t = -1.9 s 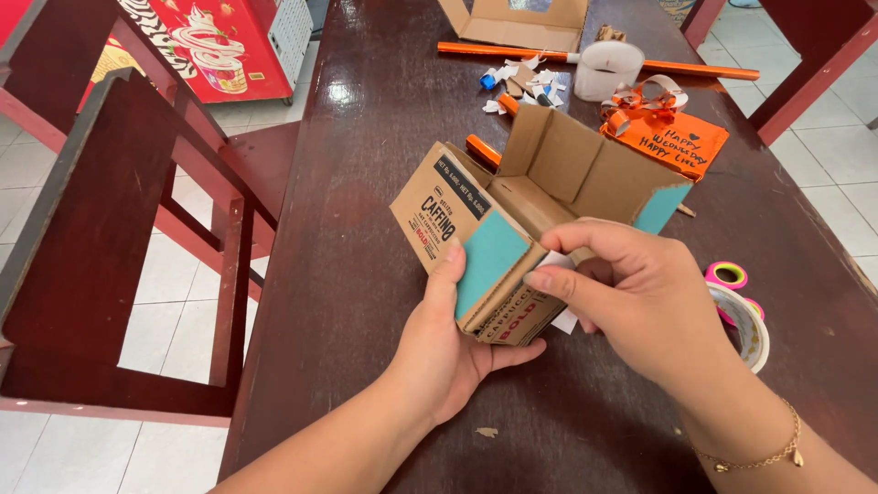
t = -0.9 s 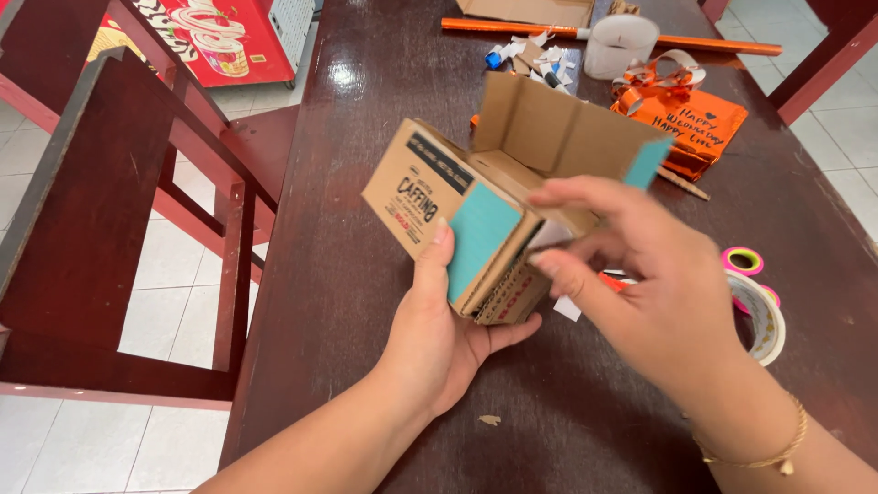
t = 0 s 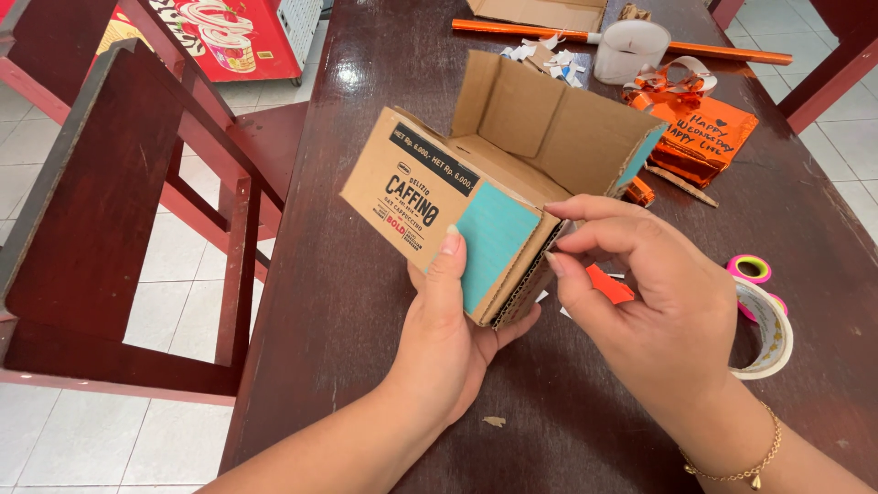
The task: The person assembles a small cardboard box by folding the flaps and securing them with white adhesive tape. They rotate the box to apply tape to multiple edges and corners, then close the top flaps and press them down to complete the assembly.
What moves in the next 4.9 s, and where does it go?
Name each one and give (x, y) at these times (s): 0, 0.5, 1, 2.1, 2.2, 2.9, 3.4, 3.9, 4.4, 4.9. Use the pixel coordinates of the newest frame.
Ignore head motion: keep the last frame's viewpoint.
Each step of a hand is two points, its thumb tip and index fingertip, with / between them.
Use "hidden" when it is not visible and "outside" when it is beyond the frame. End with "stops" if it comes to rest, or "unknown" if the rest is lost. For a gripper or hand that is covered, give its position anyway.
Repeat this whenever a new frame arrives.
brown and teal Caffino cardboard box: (494, 189) (484, 184) (509, 191) (530, 200) (530, 200) (494, 186) (462, 172) (445, 164) stops
white tape backing strip: (561, 233) (564, 232) (567, 236) (565, 247) (565, 249) (558, 255) (556, 243) hidden hidden hidden
left hand: (447, 229)/(481, 217) (442, 236)/(445, 208) (444, 224)/(482, 222) (454, 225)/(500, 230) (454, 230)/(490, 227) (449, 226)/(436, 203) (440, 243)/(407, 208) (456, 255)/(401, 211) stops
right hand: (560, 253)/(574, 241) (563, 255)/(573, 243) (564, 262)/(566, 213) (571, 261)/(561, 234) (571, 263)/(562, 236) (557, 266)/(549, 235) (562, 264)/(569, 251) stops

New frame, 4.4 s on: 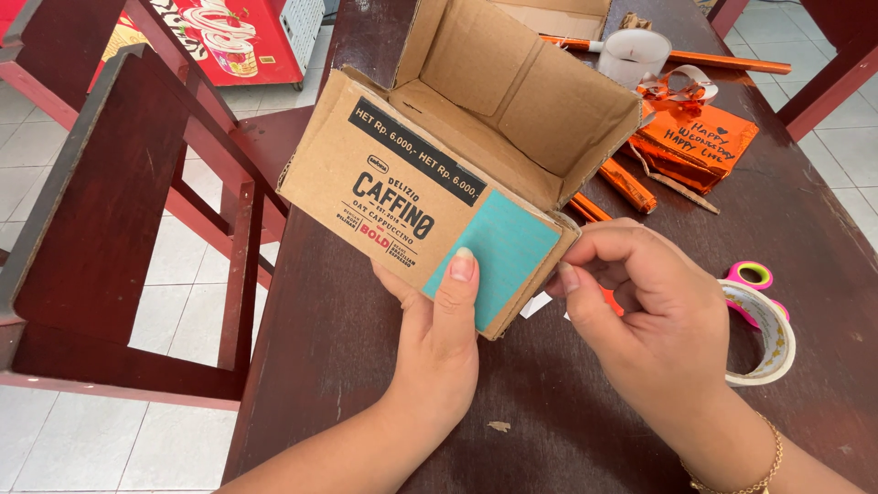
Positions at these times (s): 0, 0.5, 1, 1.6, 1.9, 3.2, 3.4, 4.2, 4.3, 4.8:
brown and teal Caffino cardboard box: (453, 172) (455, 172) (529, 211) (526, 186) (526, 216) (531, 238) stops
white tape backing strip: hidden hidden (542, 229) (523, 240) (539, 227) (566, 238) stops
left hand: (459, 261)/(412, 221) (463, 261)/(407, 217) (424, 229)/(504, 231) (411, 219)/(492, 216) (428, 226)/(512, 236) (459, 238)/(536, 255) stops
right hand: (570, 273)/(571, 258) (571, 272)/(574, 264) (611, 232)/(617, 201) (579, 261)/(577, 223) (570, 257)/(579, 225) (573, 244)/(580, 231) stops

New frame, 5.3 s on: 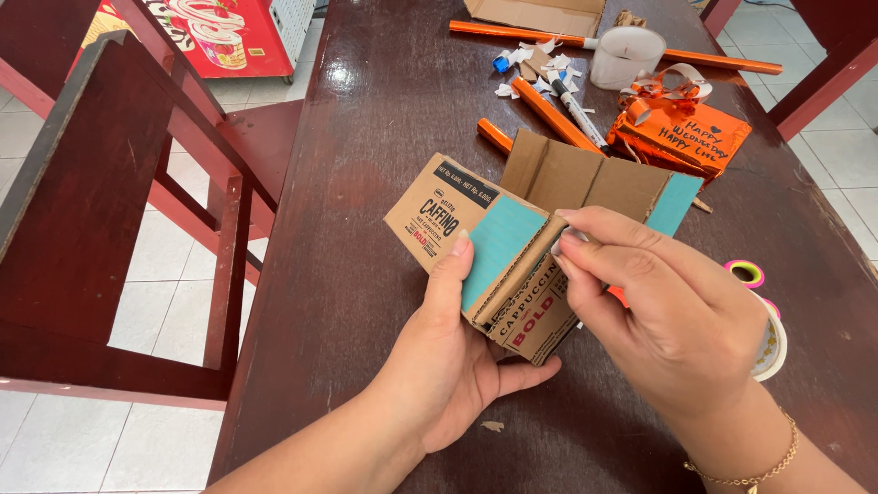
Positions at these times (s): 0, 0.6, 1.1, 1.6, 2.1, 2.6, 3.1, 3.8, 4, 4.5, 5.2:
brown and teal Caffino cardboard box: (525, 239) (526, 239) (525, 239) (525, 239) (517, 233) (513, 231) (510, 226) (498, 212) (496, 207) stops
left hand: (457, 241)/(527, 261) (455, 240)/(529, 260) (456, 242)/(529, 259) (456, 243)/(528, 261) (452, 240)/(528, 256) (455, 246)/(487, 253) (456, 251)/(494, 253) (453, 247)/(467, 239) (450, 248)/(465, 239) (448, 256)/(454, 234) (450, 248)/(467, 236)
right hand: (572, 246)/(576, 234) (574, 247)/(579, 236) (573, 249)/(576, 235) (574, 242)/(578, 232) (568, 260)/(577, 247) (573, 262)/(581, 253) (575, 264)/(577, 253) (573, 265)/(576, 255) (576, 267)/(578, 255) (569, 269)/(577, 256) (582, 267)/(585, 258)

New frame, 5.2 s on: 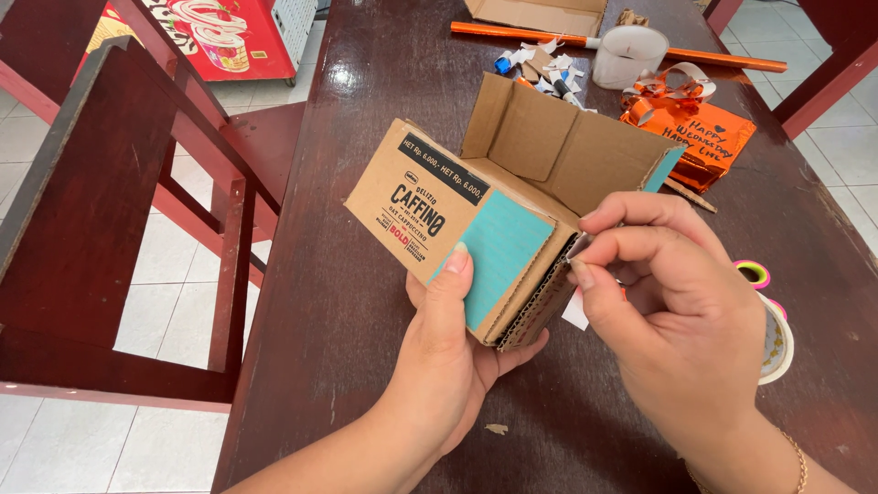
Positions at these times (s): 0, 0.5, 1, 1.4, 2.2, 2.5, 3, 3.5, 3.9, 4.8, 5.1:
brown and teal Caffino cardboard box: (497, 206) (500, 211) (494, 197) (452, 151) (493, 157) (493, 158) (491, 148) (490, 221) (461, 250) (448, 266) (436, 282)
white tape backing strip: (578, 247) (572, 242) (599, 229) (605, 178) hidden hidden hidden hidden hidden hidden hidden
left hand: (451, 252)/(468, 238) (442, 248)/(495, 243) (435, 245)/(489, 232) (380, 204)/(444, 181) (439, 239)/(470, 204) (442, 247)/(467, 206) (469, 265)/(481, 214) (350, 178)/(339, 135) (360, 193)/(356, 123) (340, 225)/(346, 187) (324, 256)/(332, 223)
right hand: (584, 270)/(587, 261) (611, 254)/(608, 236) (637, 234)/(630, 231) (646, 192)/(648, 176) (598, 231)/(569, 204) (606, 238)/(578, 205) (561, 315)/(699, 116) (541, 290)/(638, 132) (538, 233)/(572, 137) (542, 302)/(523, 235) (545, 344)/(513, 267)

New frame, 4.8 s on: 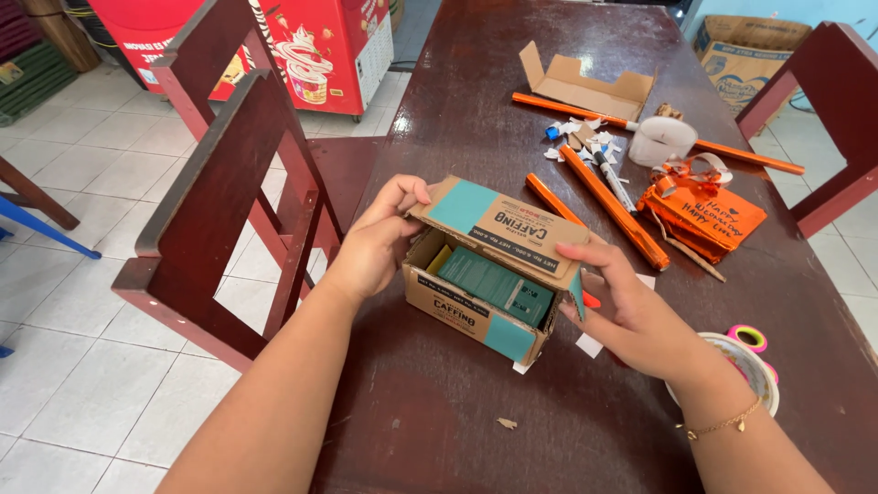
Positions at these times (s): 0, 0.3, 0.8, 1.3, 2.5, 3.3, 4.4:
brown and teal Caffino cardboard box: (494, 272) (483, 282) (460, 314) (444, 324) (455, 303) (478, 277) (473, 275)
left hand: (412, 228)/(423, 198) (398, 249)/(410, 223) (371, 322)/(370, 281) (390, 356)/(383, 252) (409, 324)/(393, 228) (423, 273)/(407, 205) (429, 265)/(424, 237)
right hand: (568, 313)/(559, 253) (567, 347)/(548, 277) (548, 381)/(516, 323) (532, 392)/(503, 336) (504, 386)/(514, 273) (526, 348)/(546, 241) (483, 331)/(546, 249)

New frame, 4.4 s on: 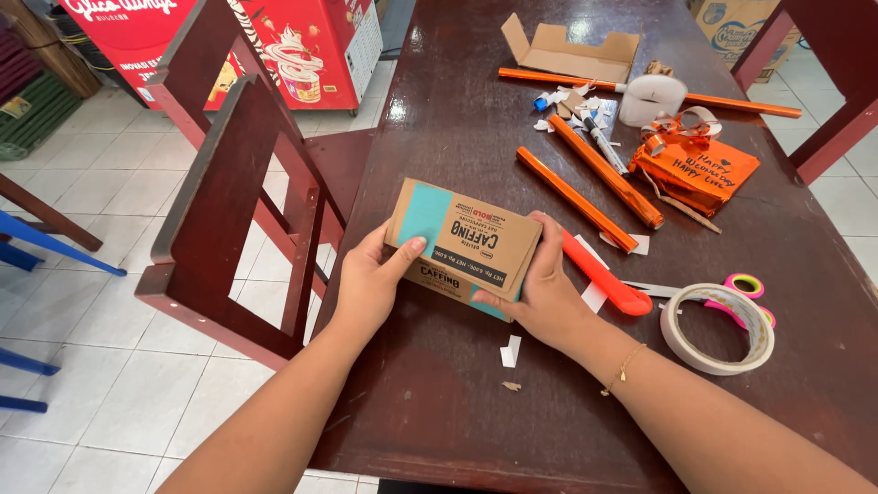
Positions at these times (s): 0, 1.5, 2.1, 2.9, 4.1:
brown and teal Caffino cardboard box: (464, 247) (537, 208) (530, 221) (503, 236) (503, 242)
left hand: (420, 241)/(415, 216) (489, 202)/(468, 133) (475, 205)/(483, 152) (449, 194)/(464, 169) (449, 204)/(467, 186)
right hand: (478, 299)/(531, 216) (621, 186)/(592, 165) (588, 216)/(581, 182) (543, 291)/(541, 190) (543, 262)/(566, 179)

